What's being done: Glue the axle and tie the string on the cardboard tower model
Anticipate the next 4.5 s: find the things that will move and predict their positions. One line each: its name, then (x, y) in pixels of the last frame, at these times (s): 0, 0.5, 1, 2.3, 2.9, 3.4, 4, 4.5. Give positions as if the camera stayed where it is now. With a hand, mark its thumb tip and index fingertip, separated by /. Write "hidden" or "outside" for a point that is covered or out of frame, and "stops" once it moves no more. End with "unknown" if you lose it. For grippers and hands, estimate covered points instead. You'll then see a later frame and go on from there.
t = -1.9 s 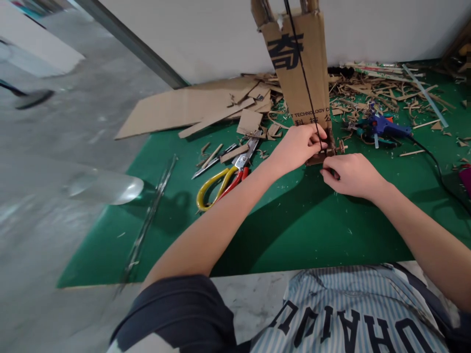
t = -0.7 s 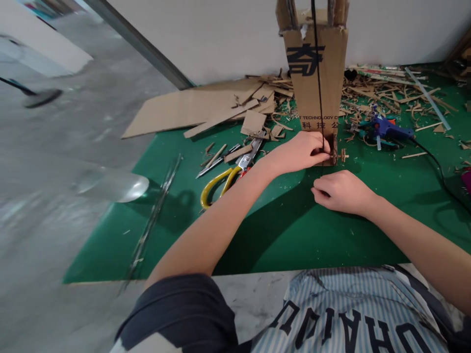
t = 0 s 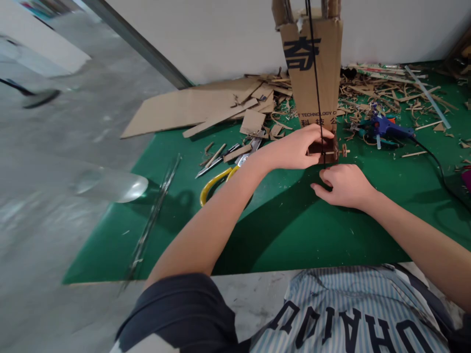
cardboard tower model: (313, 78) (313, 78) (314, 79) (307, 78) (304, 77) (305, 76) (303, 79) (301, 80)
black string: (317, 82) (317, 84) (318, 83) (312, 80) (309, 79) (310, 78) (305, 81) (305, 82)
left hand: (323, 153)/(330, 148) (319, 155)/(316, 161) (320, 153)/(317, 162) (325, 153)/(323, 145) (323, 149)/(325, 150) (322, 147)/(329, 150) (321, 150)/(329, 154) (322, 150)/(327, 161)
right hand: (316, 183)/(328, 189) (324, 181)/(329, 191) (314, 181)/(316, 189) (340, 147)/(332, 139) (338, 150)/(332, 150) (333, 160)/(333, 164) (332, 156)/(334, 162) (333, 155)/(335, 162)

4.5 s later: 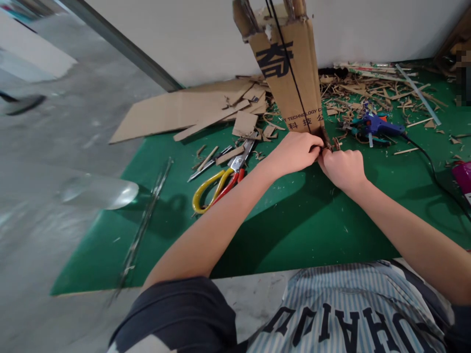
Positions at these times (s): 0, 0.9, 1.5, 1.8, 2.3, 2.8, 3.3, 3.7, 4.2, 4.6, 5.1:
cardboard tower model: (291, 80) (285, 77) (290, 75) (289, 74) (289, 75) (287, 75) (288, 75) (297, 76) (306, 80) stops
black string: (295, 82) (287, 79) (292, 78) (290, 77) (290, 78) (288, 78) (288, 78) (294, 78) (304, 82) (305, 83) (309, 83)
left hand: (315, 150)/(321, 161) (317, 146)/(321, 141) (319, 140)/(322, 137) (318, 142)/(322, 132) (317, 139)/(323, 126) (317, 140)/(321, 129) (317, 141)/(320, 130) (317, 144)/(321, 133) (320, 147)/(325, 140) (322, 147)/(325, 144) (315, 149)/(330, 148)
right hand: (327, 154)/(329, 161) (323, 153)/(328, 158) (321, 148)/(320, 155) (321, 148)/(324, 150) (327, 148)/(324, 147) (322, 147)/(327, 144) (320, 153)/(324, 148) (324, 157)/(325, 160) (330, 166)/(333, 168) (325, 175)/(326, 177) (321, 179)/(322, 180)

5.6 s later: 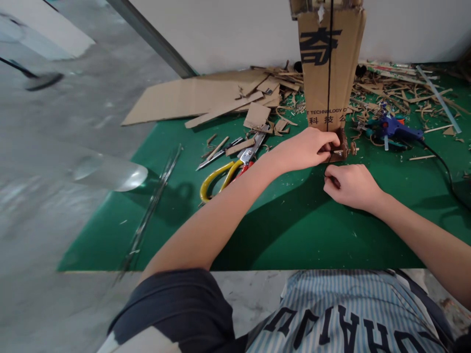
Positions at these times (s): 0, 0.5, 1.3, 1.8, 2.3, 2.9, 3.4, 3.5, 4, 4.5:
cardboard tower model: (329, 76) (325, 77) (321, 72) (321, 71) (322, 74) (319, 77) (312, 72) (312, 72) (313, 71) (316, 72)
black string: (329, 78) (325, 80) (325, 76) (324, 74) (324, 76) (322, 78) (312, 73) (313, 73) (315, 73) (318, 74)
left hand: (326, 153)/(337, 154) (324, 154)/(333, 159) (333, 157)/(338, 155) (329, 143)/(339, 148) (330, 148)/(336, 152) (329, 150)/(334, 155) (331, 146)/(336, 149) (331, 146)/(336, 148) (330, 147)/(339, 143) (333, 148)/(341, 144)
right hand: (328, 180)/(330, 184) (334, 189)/(340, 192) (345, 164)/(349, 170) (340, 165)/(342, 171) (338, 161)/(343, 169) (337, 155)/(343, 166) (344, 154)/(345, 161) (342, 153)/(344, 161) (338, 151)/(346, 158) (343, 148)/(343, 152)

